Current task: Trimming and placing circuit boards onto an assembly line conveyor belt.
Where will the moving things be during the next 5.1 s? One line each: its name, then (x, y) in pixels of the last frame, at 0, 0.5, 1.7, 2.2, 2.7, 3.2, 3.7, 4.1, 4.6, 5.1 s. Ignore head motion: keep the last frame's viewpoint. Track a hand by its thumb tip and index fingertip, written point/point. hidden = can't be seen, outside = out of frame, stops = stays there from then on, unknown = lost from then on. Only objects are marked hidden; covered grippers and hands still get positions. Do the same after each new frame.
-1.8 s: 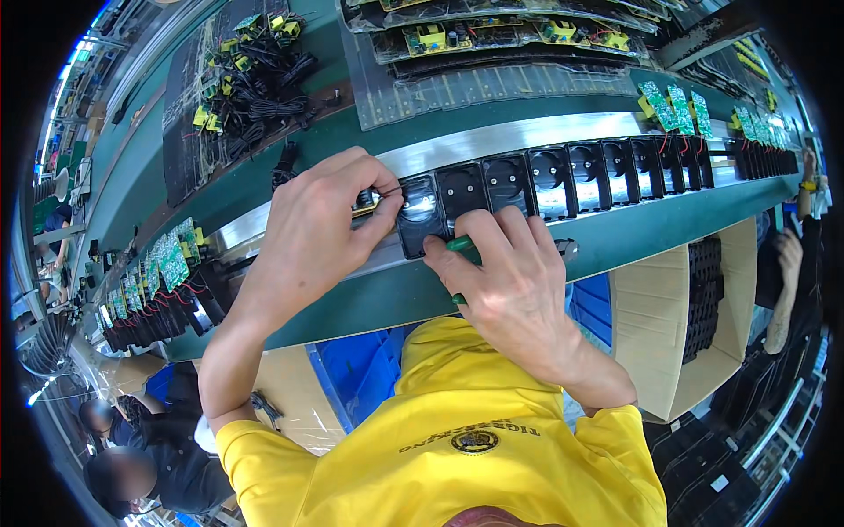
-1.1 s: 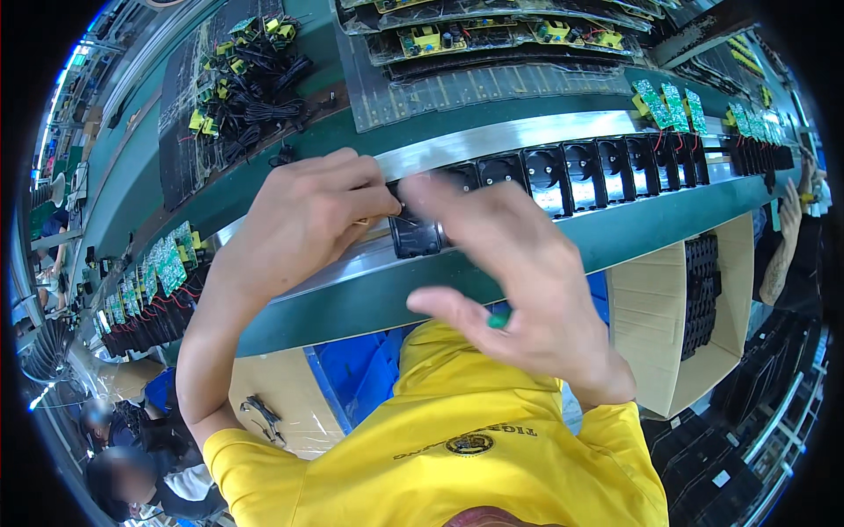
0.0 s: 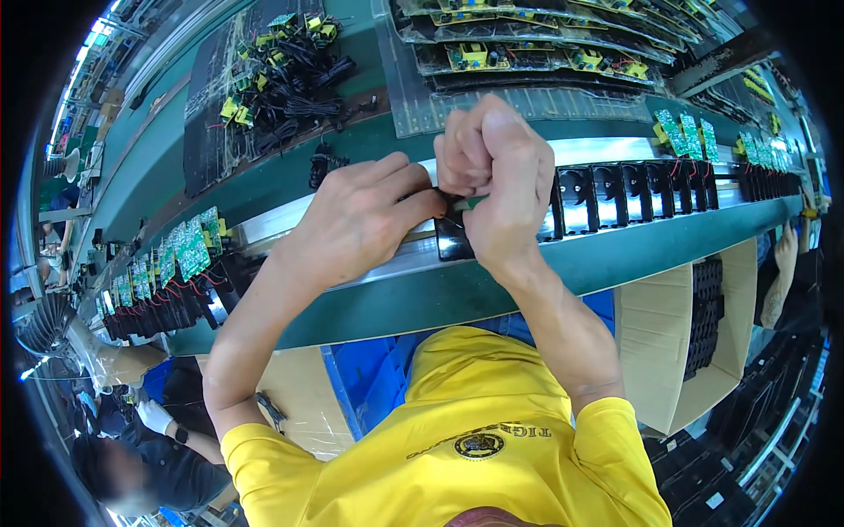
green-handled cutting pliers: (472, 198) (511, 265) hidden (501, 260) (538, 242) (488, 166) (475, 194) (605, 306) (596, 298) (632, 299)
circuit board with black cable: hidden hidden (432, 212) (433, 215) hidden hidden hidden (66, 179) (76, 151) (88, 121)
black plastic adapter housing: (454, 231) (454, 231) (454, 231) (454, 231) (454, 231) (454, 231) (454, 231) (144, 128) (127, 116) (97, 94)
left hand: (418, 214)/(424, 206) (426, 211)/(428, 207) (431, 204)/(435, 199) (440, 204)/(438, 206) (439, 209)/(436, 207) (446, 211)/(442, 206) (444, 206)/(440, 197) (156, 128)/(154, 116) (209, 91)/(200, 88) (253, 44)/(244, 60)
right hand: (472, 117)/(450, 142) (491, 256)/(483, 235) unknown

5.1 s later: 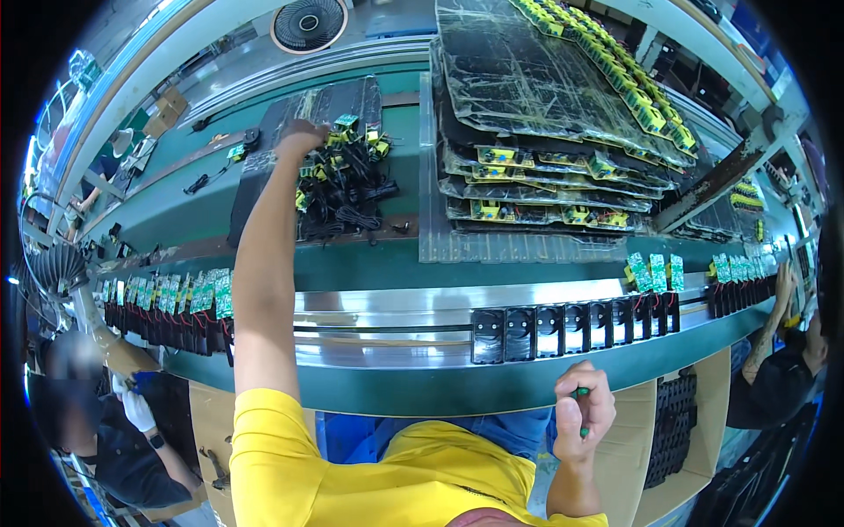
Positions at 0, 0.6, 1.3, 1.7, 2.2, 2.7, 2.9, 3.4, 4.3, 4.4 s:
green-handled cutting pliers: (583, 406) (580, 407) (582, 421) (587, 431) (568, 441) (556, 434) (546, 434) (590, 369) (556, 359) (534, 372)
circuit board with black cable: (320, 134) (309, 100) (294, 128) (344, 184) (309, 171) (238, 154) (194, 147) (490, 331) (447, 313) (440, 313)
left hand: (321, 126)/(309, 137) (312, 104)/(320, 87) (313, 126)/(310, 107) (259, 75)/(258, 61) (330, 180)/(332, 161) (249, 139)/(256, 120) (227, 163)/(212, 130) (500, 346)/(506, 315) (476, 326)/(472, 321) (466, 322)/(463, 317)
right hand: (555, 399)/(558, 387) (550, 402)/(555, 390) (548, 410)/(553, 398) (545, 425)/(554, 411) (530, 439)/(539, 419) (514, 436)/(527, 404) (504, 432)/(520, 393) (520, 372)/(549, 323) (506, 358)/(510, 343) (505, 364)/(508, 349)

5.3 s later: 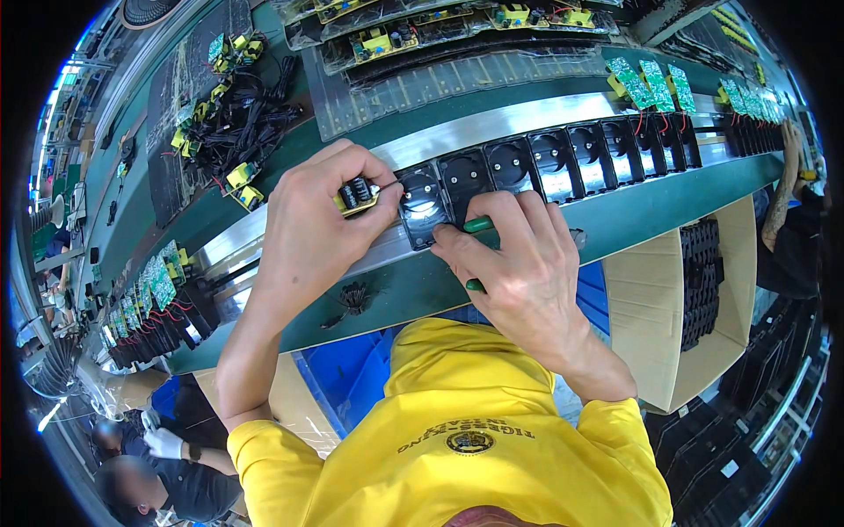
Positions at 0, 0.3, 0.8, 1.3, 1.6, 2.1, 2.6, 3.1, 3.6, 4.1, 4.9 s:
green-handled cutting pliers: (477, 248) (478, 248) (525, 205) (443, 145) (431, 157) (530, 258) (491, 237) (490, 237) (515, 226) (447, 146) (611, 288)
circuit board with black cable: (356, 196) (362, 198) (361, 204) (370, 208) (372, 206) (377, 203) (380, 202) (395, 202) hidden hidden (97, 210)
black plastic adapter housing: (423, 206) (423, 206) (423, 206) (423, 206) (423, 206) (423, 206) (423, 206) (423, 206) (423, 206) (423, 206) (169, 158)
left hand: (384, 198)/(377, 192) (384, 203)/(380, 195) (378, 207)/(389, 194) (384, 201)/(394, 195) (387, 198)/(397, 192) (390, 198)/(391, 191) (398, 192)/(403, 188) (405, 190)/(408, 184) (408, 192)/(406, 192) (415, 195)/(413, 187) (186, 152)/(174, 124)
right hand: (452, 244)/(452, 236) (454, 245)/(451, 236) (462, 182)/(433, 142) (491, 63)/(425, 88) (467, 73)/(416, 105) (455, 215)/(440, 160) (460, 236)/(460, 227) (460, 238)/(459, 228) (437, 219)/(425, 162) (483, 71)/(431, 88) (807, 333)/(745, 270)

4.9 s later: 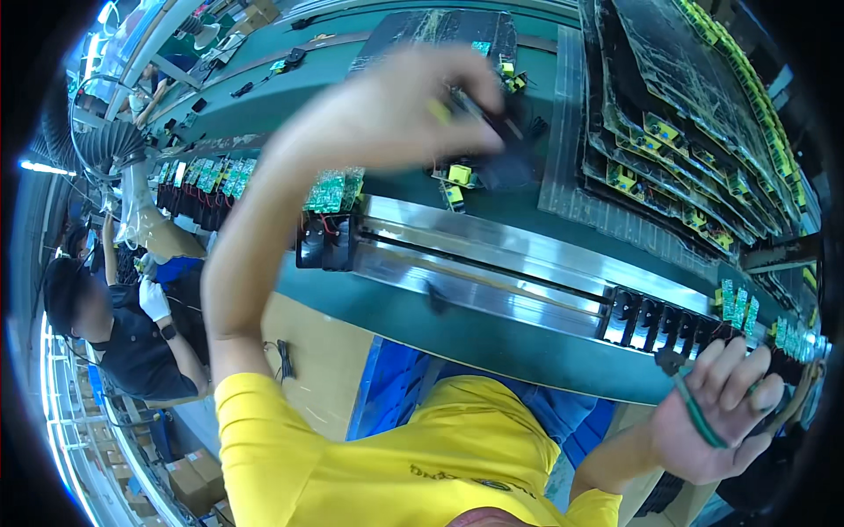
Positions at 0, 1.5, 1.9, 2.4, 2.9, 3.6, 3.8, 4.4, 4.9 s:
green-handled cutting pliers: (696, 395) (643, 398) (641, 405) (662, 417) (663, 376) (638, 369) (656, 361) (627, 363) (620, 359)
circuit board with black cable: (448, 108) (270, 111) stops
black plastic adapter housing: (506, 142) (287, 96) stops
circuit board with black cable: hidden (454, 174) (445, 140) (474, 88) (595, 314) (588, 337) (580, 337) (575, 272) (579, 276)
left hand: (473, 134)/(479, 103) (468, 170)/(439, 164) (445, 153)/(434, 129) (462, 65)/(482, 40) (574, 321)/(645, 213) (575, 364)/(630, 297) (573, 362)/(598, 329) (591, 290)/(591, 284) (594, 290)/(596, 283)
right hand: (767, 433)/(750, 395) (669, 378)/(661, 372) (653, 390)/(652, 382) (636, 408)/(650, 380) (602, 366)/(649, 314) (596, 370)/(611, 349) (612, 356)/(623, 348) (606, 348)/(619, 338) (602, 342)/(614, 334)

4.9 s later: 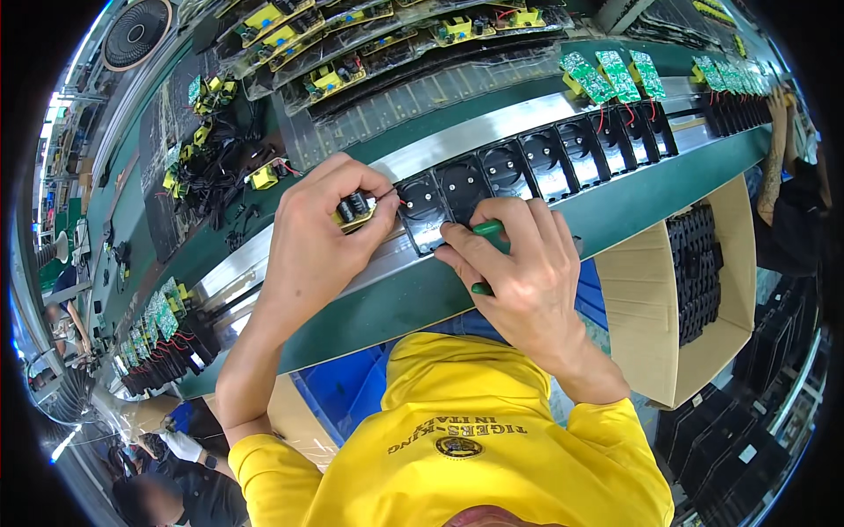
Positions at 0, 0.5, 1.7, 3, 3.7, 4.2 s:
green-handled cutting pliers: (487, 250) hidden (434, 159) hidden (526, 230) (442, 157)
circuit board with black cable: (353, 211) (364, 211) hidden (387, 209) (404, 210) hidden
left hand: (387, 208)/(381, 201) (385, 207)/(381, 202) (389, 211)/(394, 204) (404, 201)/(405, 196) (409, 199)/(407, 199) (414, 206)/(407, 202)

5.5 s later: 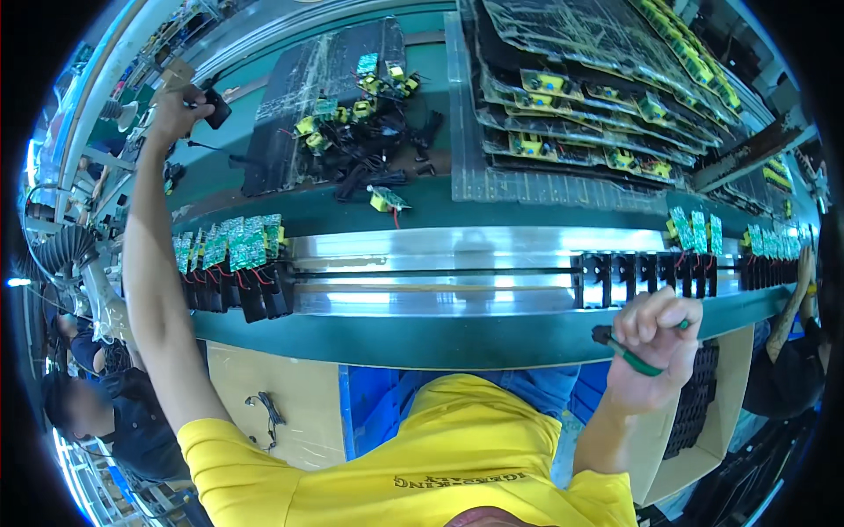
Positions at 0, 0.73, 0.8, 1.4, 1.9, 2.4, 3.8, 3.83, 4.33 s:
green-handled cutting pliers: (636, 349) (627, 351) (626, 354) (632, 375) (639, 378) (585, 317) (686, 291) (684, 289) (536, 321)
circuit board with black cable: (189, 103) (199, 152) (200, 168) stops
black plastic adapter housing: (215, 109) (210, 133) (211, 149) (218, 154) stops
circuit board with black cable: (386, 199) (386, 199) (386, 199) (415, 203) (386, 162) (459, 311) (455, 262) (453, 260) (454, 246)
row of black adapter housings: (650, 277) (650, 277) (650, 277) (650, 277) (650, 277) (650, 277) (591, 279) (595, 278) (611, 278)
left hand: (207, 103)/(205, 97) (195, 135)/(187, 130) (205, 138)/(194, 132) (403, 212)/(425, 195) (399, 184)/(429, 153) (524, 331)/(551, 267) (504, 276)/(504, 271) (503, 273)/(502, 268) (493, 259)/(494, 255)
right hand: (695, 345)/(669, 324) (669, 331)/(650, 321) (668, 333)/(649, 322) (640, 362)/(635, 345) (603, 376)/(629, 326) (530, 327)/(536, 300) (669, 257)/(696, 236) (667, 258)/(697, 237) (521, 315)/(527, 304)

